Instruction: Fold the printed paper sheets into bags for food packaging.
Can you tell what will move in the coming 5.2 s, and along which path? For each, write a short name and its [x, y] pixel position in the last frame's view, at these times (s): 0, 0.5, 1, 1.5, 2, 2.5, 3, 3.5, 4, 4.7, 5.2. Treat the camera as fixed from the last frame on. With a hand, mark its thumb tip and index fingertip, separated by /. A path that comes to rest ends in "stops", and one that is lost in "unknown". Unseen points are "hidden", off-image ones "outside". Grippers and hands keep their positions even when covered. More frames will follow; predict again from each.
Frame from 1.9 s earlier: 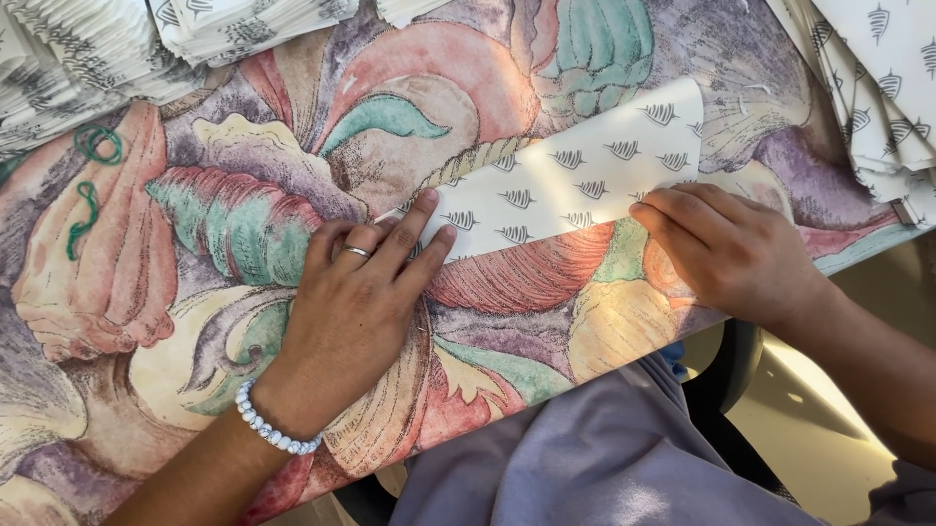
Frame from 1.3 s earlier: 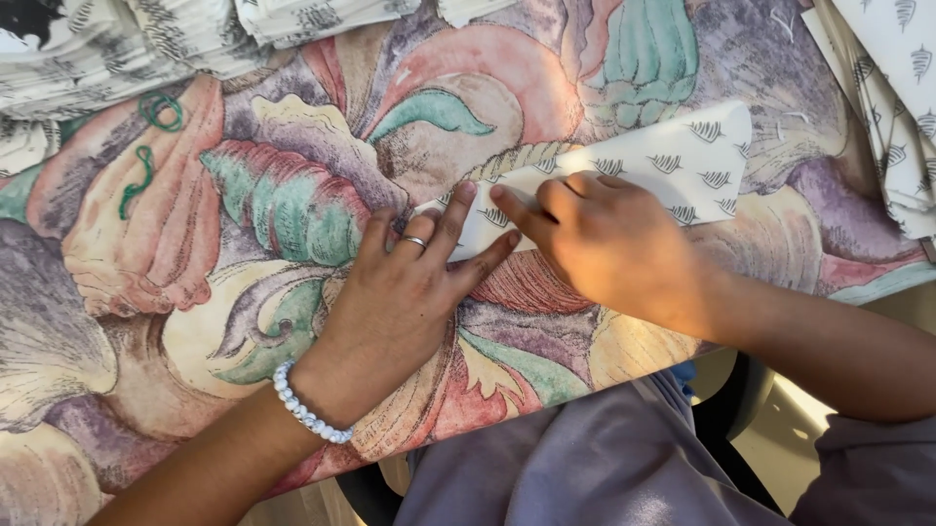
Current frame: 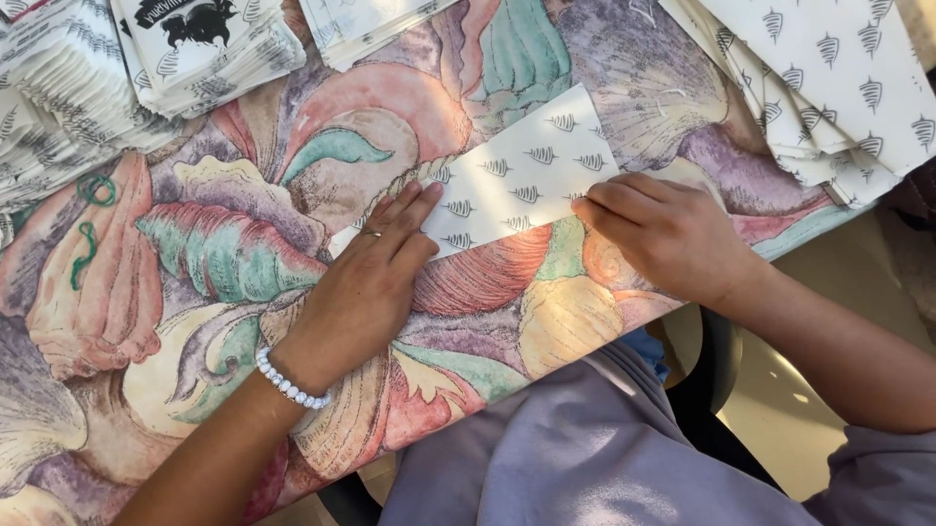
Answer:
folded leaf-print paper bag: [505, 183] [507, 184] [503, 203] [508, 146] [604, 63] outside stops
printed paper sheet with logo: [373, 18] [373, 18] [373, 18] [373, 18] [373, 18] [373, 18] outside outside outside outside outside
left hand: [407, 257]/[428, 258] [412, 263]/[454, 236] [427, 292]/[459, 254] [451, 183]/[443, 146] [567, 123]/[550, 89] [381, 76]/[381, 33] [365, 64]/outside [358, 63]/[369, 56] [337, 76]/[346, 71] [335, 35]/outside outside
right hand: [595, 215]/[581, 207] [596, 221]/[586, 216] [512, 184]/[510, 167] [606, 133]/[622, 51] [618, 92]/outside [490, 61]/outside outside [401, 34]/outside outside [376, 26]/outside outside

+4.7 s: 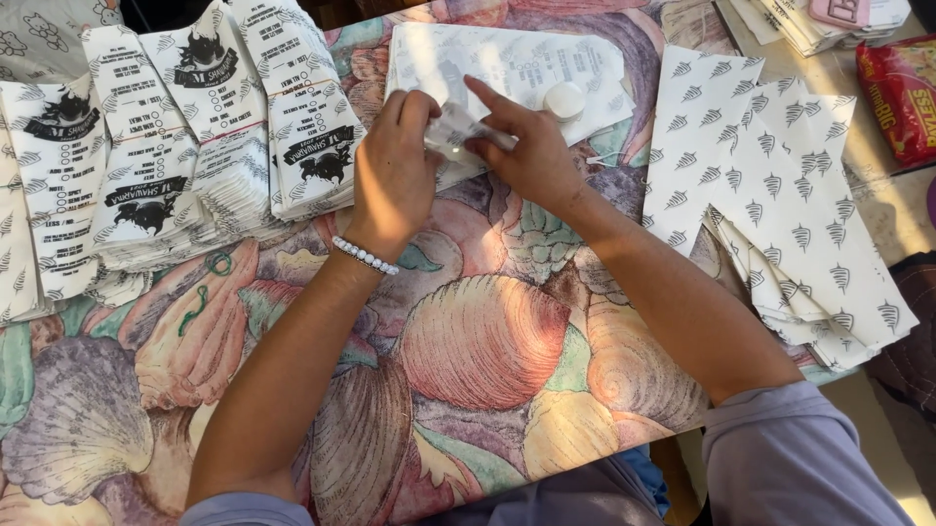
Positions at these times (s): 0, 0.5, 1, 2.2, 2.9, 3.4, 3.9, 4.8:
printed paper sheet with logo: [512, 80] [517, 98] [490, 109] [382, 328] [400, 249] [430, 235] [452, 241] [443, 238]
left hand: [440, 146]/[432, 122] [457, 49]/[434, 80] [430, 68]/[434, 67] [336, 238]/[336, 233] [331, 245]/[338, 238] [353, 282]/[328, 255] [358, 271]/[348, 241] [343, 258]/[346, 258]
right hand: [470, 143]/[471, 84] [536, 93]/[576, 50] [518, 101]/[550, 92] [543, 181]/[460, 219] [542, 226]/[556, 143] [559, 228]/[600, 116] [563, 222]/[586, 133] [561, 211]/[603, 128]

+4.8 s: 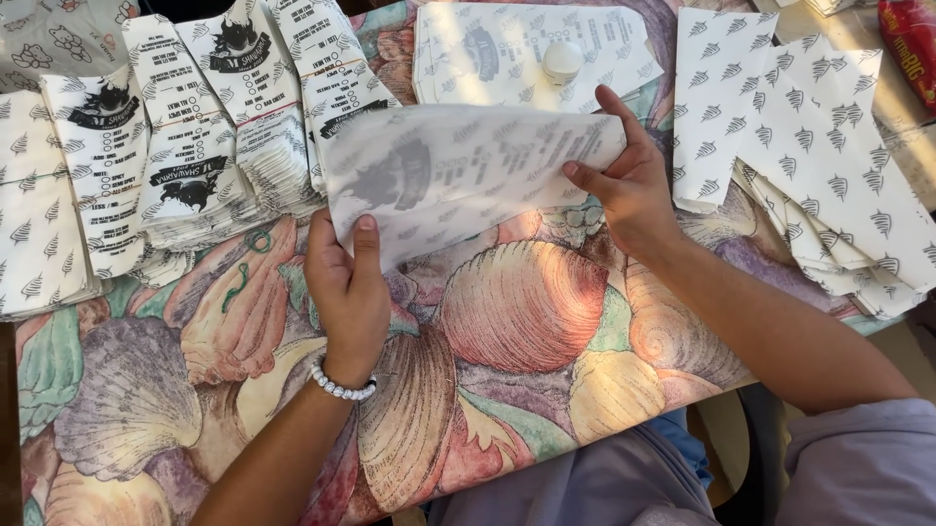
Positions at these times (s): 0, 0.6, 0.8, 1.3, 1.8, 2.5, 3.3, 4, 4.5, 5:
printed paper sheet with logo: [461, 172] [468, 174] [467, 172] [465, 179] [440, 196] [510, 316] [515, 324] [515, 328] [513, 334] [518, 323]
left hand: [365, 215]/[366, 217] [376, 215]/[371, 211] [378, 218]/[372, 204] [392, 225]/[389, 217] [389, 239]/[387, 222] [420, 255]/[422, 255] [410, 265]/[424, 261] [410, 270]/[410, 276] [422, 304]/[435, 267] [422, 308]/[433, 259]
right hand: [565, 172]/[601, 93] [562, 181]/[585, 107] [557, 183]/[570, 119] [569, 116]/[577, 56] [476, 113]/[470, 120] [473, 245]/[481, 243] [500, 247]/[486, 249] [499, 261]/[470, 255] [482, 264]/[461, 262] [567, 229]/[550, 232]

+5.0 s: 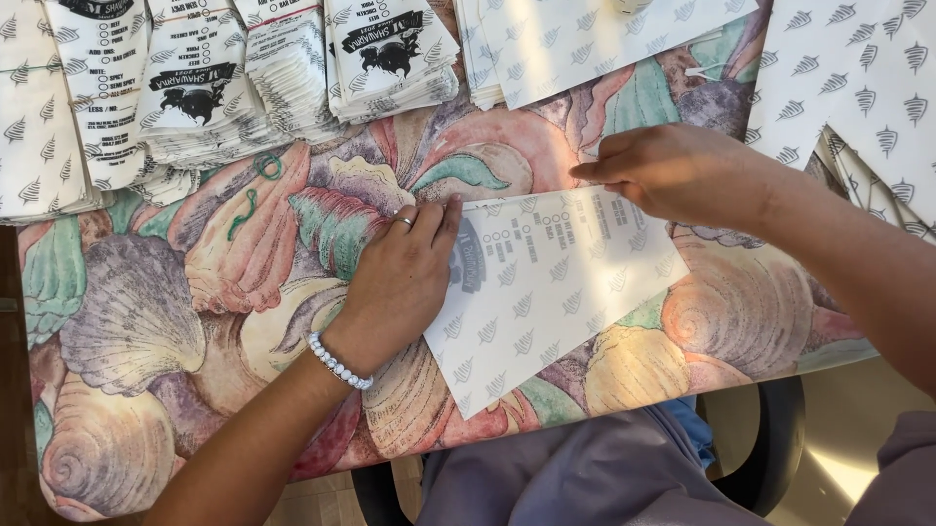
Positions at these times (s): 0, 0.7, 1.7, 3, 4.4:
printed paper sheet with logo: [541, 278] [539, 286] [543, 271] [538, 280] [500, 93]
left hand: [441, 251]/[459, 199] [455, 255]/[479, 204] [465, 252]/[483, 195] [481, 238]/[495, 192] [420, 153]/[424, 127]
right hand: [610, 181]/[589, 183] [611, 214]/[565, 206] [653, 190]/[625, 167] [571, 205]/[568, 210] [559, 138]/[580, 140]

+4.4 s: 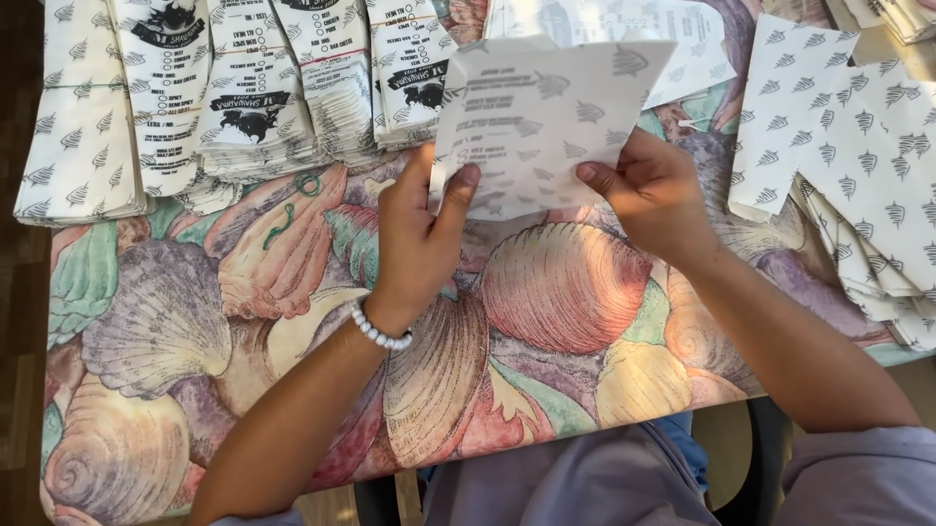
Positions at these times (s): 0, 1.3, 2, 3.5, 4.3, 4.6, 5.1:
printed paper sheet with logo: [538, 129] [587, 226] [613, 259] [607, 265] [598, 267] [599, 269] [594, 261]
left hand: [471, 174]/[474, 153] [459, 230]/[471, 221] [492, 316]/[504, 311] [487, 329]/[509, 310] [495, 332]/[515, 313] [488, 334]/[515, 312] [497, 326]/[513, 310]
right hand: [583, 171]/[601, 174] [540, 335]/[533, 316] [565, 336]/[546, 320] [648, 311]/[634, 304] [675, 304]/[663, 296] [672, 311]/[661, 297] [630, 312]/[611, 306]

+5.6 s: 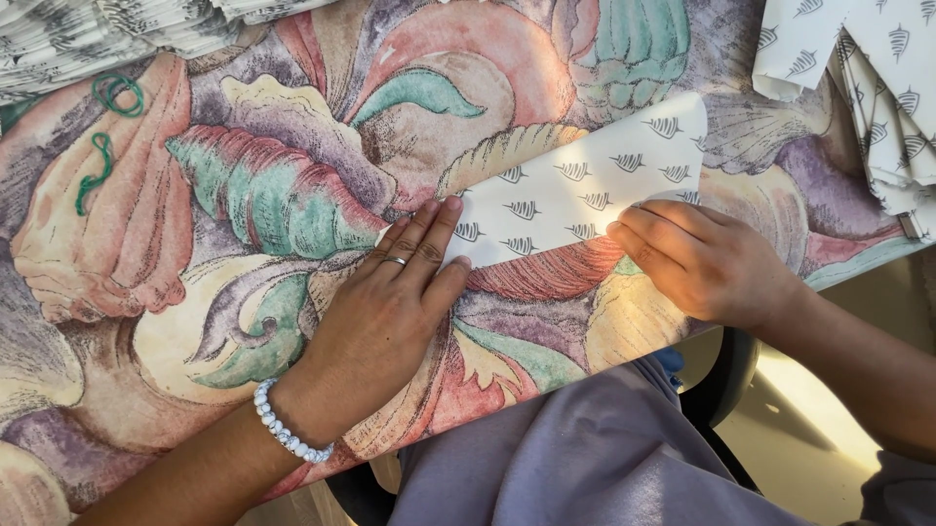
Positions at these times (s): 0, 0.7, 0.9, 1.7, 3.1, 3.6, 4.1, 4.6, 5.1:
printed paper sheet with logo: [563, 193] [578, 178] [555, 197] [554, 187] [549, 197] [525, 212] [545, 216] [535, 191] outside
left hand: [435, 291]/[459, 268] [446, 296]/[474, 262] [433, 300]/[481, 265] [428, 284]/[502, 255] [439, 292]/[523, 255] [490, 303]/[516, 260] [484, 314]/[515, 274] [463, 221]/[470, 184] [697, 73]/[666, 57]
right hand: [627, 243]/[619, 232] [524, 200]/[491, 176] [638, 137]/[600, 133] [644, 232]/[624, 228] [647, 231]/[635, 223] [538, 231]/[527, 165] [618, 164]/[618, 166] [594, 168]/[627, 91] [820, 38]/outside

